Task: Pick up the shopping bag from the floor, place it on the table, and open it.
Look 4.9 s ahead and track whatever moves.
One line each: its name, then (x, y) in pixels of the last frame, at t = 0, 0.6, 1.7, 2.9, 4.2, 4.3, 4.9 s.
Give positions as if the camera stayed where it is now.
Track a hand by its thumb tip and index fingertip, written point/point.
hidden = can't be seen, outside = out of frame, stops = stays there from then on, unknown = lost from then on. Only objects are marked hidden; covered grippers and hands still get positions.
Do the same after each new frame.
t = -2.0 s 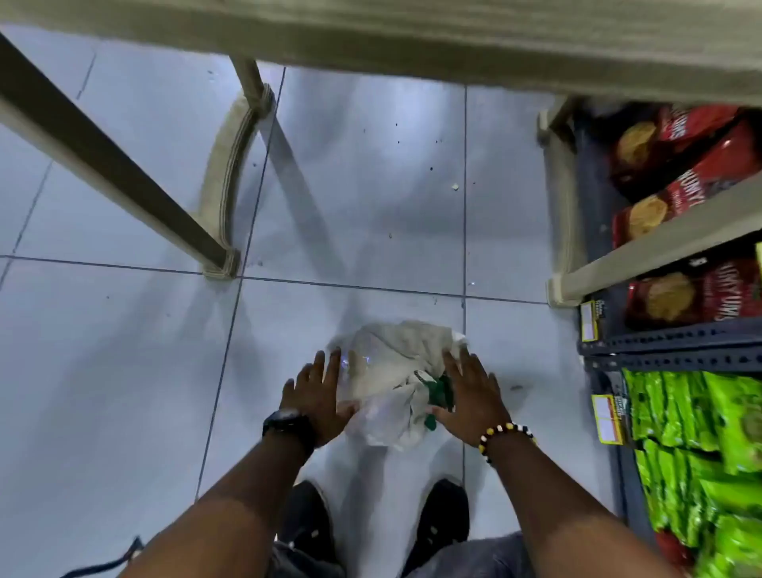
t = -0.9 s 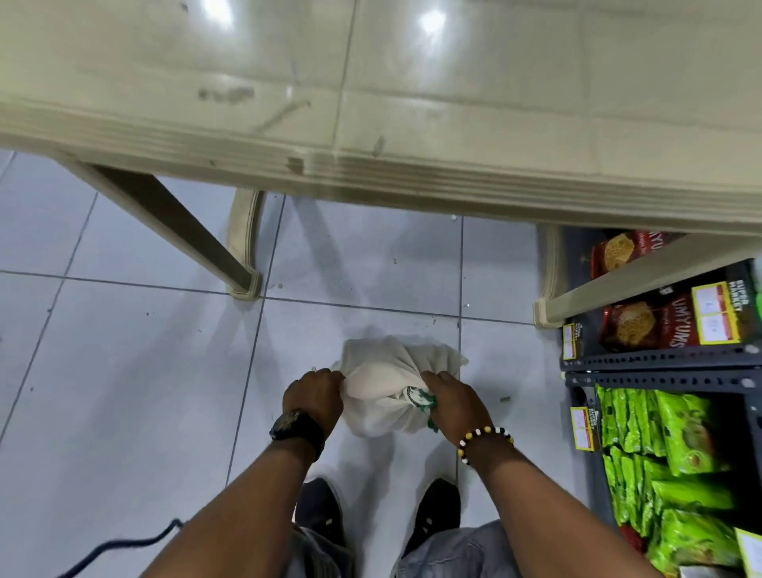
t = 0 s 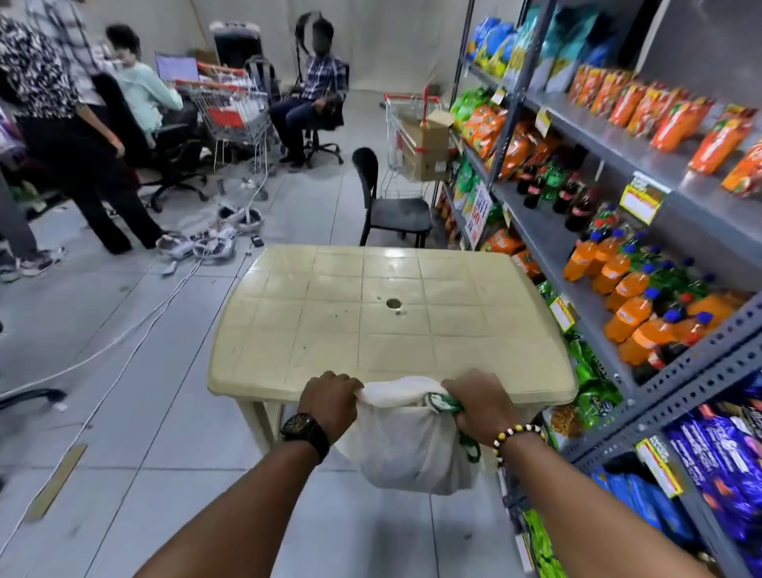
white cloth shopping bag with green handles: (407, 434) (417, 338) (406, 311) (417, 307) (411, 305) (411, 309) (407, 313)
left hand: (345, 396)/(360, 387) (367, 294)/(377, 289) (403, 283)/(410, 268) (394, 273)/(390, 272) (366, 281)/(363, 282) (348, 304)/(350, 304) (394, 303)/(392, 308)
right hand: (465, 418)/(450, 397) (461, 312)/(447, 297) (425, 291)/(418, 271) (439, 287)/(429, 281) (461, 266)/(460, 264) (478, 272)/(475, 269) (422, 321)/(411, 304)

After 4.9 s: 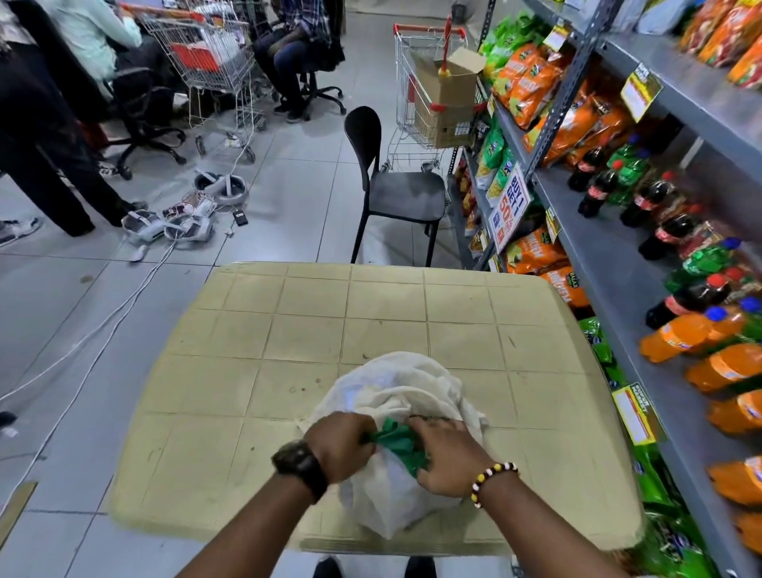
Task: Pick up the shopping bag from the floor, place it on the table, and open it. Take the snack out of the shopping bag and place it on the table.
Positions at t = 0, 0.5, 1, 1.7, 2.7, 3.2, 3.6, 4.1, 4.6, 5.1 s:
white cloth shopping bag with green handles: (395, 439) (390, 443) (393, 447) (371, 428) (368, 412) (378, 445) (386, 444) stops
blue 20-20 biscuit packet: hidden hidden hidden (295, 429) (295, 429) (295, 429) (301, 459) (272, 510) (187, 520) (201, 445)
left hand: (373, 441)/(369, 444) (280, 467)/(252, 456) (357, 399)/(354, 401) (288, 361)/(291, 370) (285, 407)/(254, 368) (292, 475)/(284, 444) (333, 417)/(346, 422) (307, 440)/(335, 446) (197, 478)/(235, 491) (173, 428)/(202, 437)
right hand: (418, 472)/(403, 427) (486, 439)/(481, 429) (459, 378)/(450, 374) (443, 485)/(459, 481) (471, 388)/(451, 347) (452, 477)/(463, 470) (383, 432)/(382, 428) (359, 475)/(354, 467) (253, 504)/(244, 494) (231, 436)/(221, 446)

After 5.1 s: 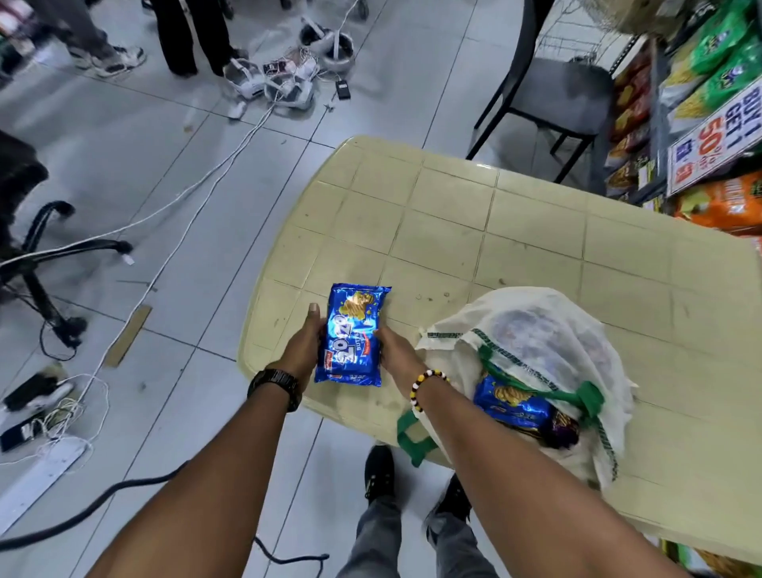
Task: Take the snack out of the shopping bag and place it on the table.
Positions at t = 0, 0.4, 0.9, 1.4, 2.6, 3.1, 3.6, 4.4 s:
blue 20-20 biscuit packet: (512, 403) (512, 403) (514, 404) (513, 396) (407, 348) (386, 238) (369, 242) (369, 244)
left hand: (318, 306)/(347, 324) (375, 327)/(368, 323) (489, 376)/(499, 390) (502, 369)/(526, 376) (379, 345)/(406, 341) (358, 223)/(383, 231) (350, 224)/(364, 241) (494, 346)/(497, 338)
right hand: (370, 330)/(357, 336) (420, 379)/(412, 359) (562, 430)/(557, 405) (553, 403)/(551, 383) (428, 392)/(432, 351) (405, 255)/(397, 240) (382, 255)/(376, 247) (600, 449)/(605, 438)

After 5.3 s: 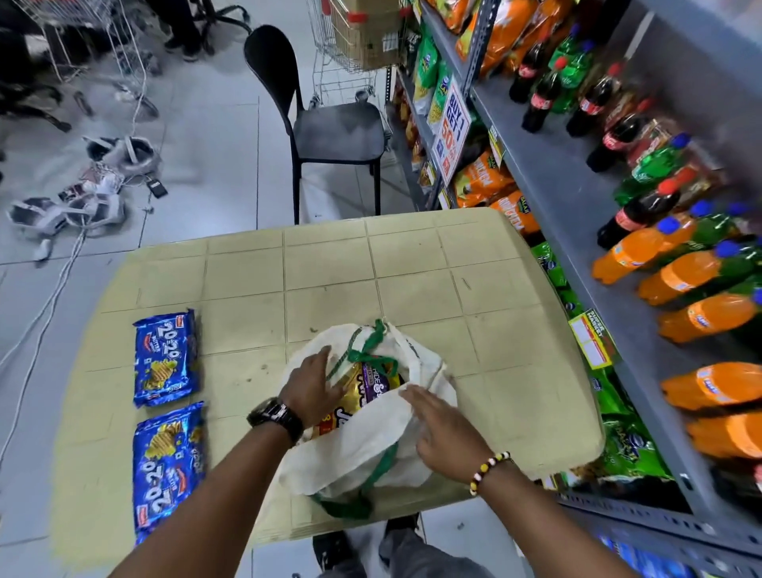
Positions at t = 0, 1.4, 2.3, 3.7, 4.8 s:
purple Hide & Seek biscuit pack: (374, 381) (378, 403) (375, 440) (269, 329) (269, 329)
left hand: (342, 385)/(328, 348) (267, 417)/(262, 393) (266, 466)/(244, 434) (266, 461)/(248, 433) (278, 471)/(283, 450)
right hand: (423, 433)/(398, 395) (383, 419)/(390, 396) (367, 473)/(370, 462) (340, 332)/(344, 299) (386, 477)/(368, 469)

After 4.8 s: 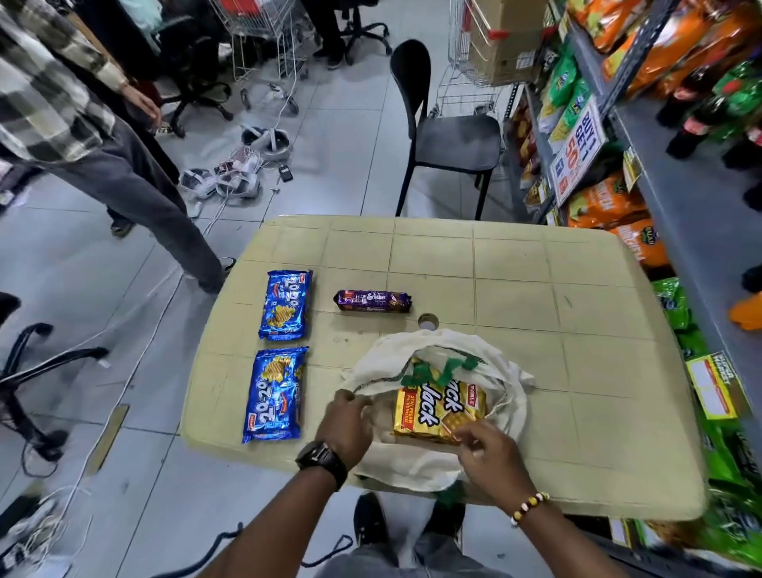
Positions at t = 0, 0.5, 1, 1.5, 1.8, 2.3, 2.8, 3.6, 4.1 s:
yellow Krack Jack biscuit pack: (438, 409) (438, 409) (440, 410) (429, 470) (418, 488) (426, 401) (476, 287) (469, 287) (469, 287)
left hand: (367, 417)/(372, 402) (397, 404)/(394, 392) (405, 389)/(401, 373) (399, 452)/(411, 449) (382, 473)/(396, 463) (390, 388)/(400, 381) (447, 272)/(460, 285) (427, 308)/(431, 308) (390, 414)/(400, 421)
right hand: (463, 453)/(449, 439) (509, 467)/(511, 461) (474, 409)/(466, 390) (464, 494)/(455, 468) (452, 518)/(444, 488) (459, 426)/(454, 402) (506, 297)/(497, 299) (517, 352)/(511, 331) (477, 443)/(472, 424)

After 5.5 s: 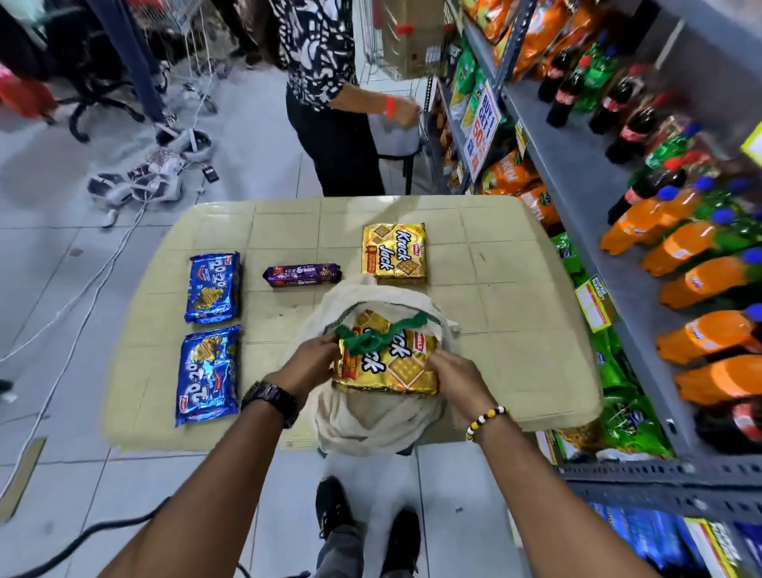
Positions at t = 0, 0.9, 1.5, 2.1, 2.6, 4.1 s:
white cloth shopping bag with green handles: (375, 369) (375, 369) (375, 369) (375, 369) (375, 369) (398, 345)
yellow Krack Jack biscuit pack: (387, 355) (344, 440) (302, 369) (485, 286) (495, 264) (490, 261)
left hand: (335, 361)/(353, 347) (306, 464)/(324, 438) (254, 402)/(271, 373) (460, 293)/(466, 289) (459, 268)/(446, 263) (417, 357)/(417, 359)
right hand: (426, 364)/(425, 369) (383, 468)/(370, 451) (344, 388)/(332, 376) (510, 300)/(505, 301) (515, 279)/(518, 268) (452, 371)/(455, 375)

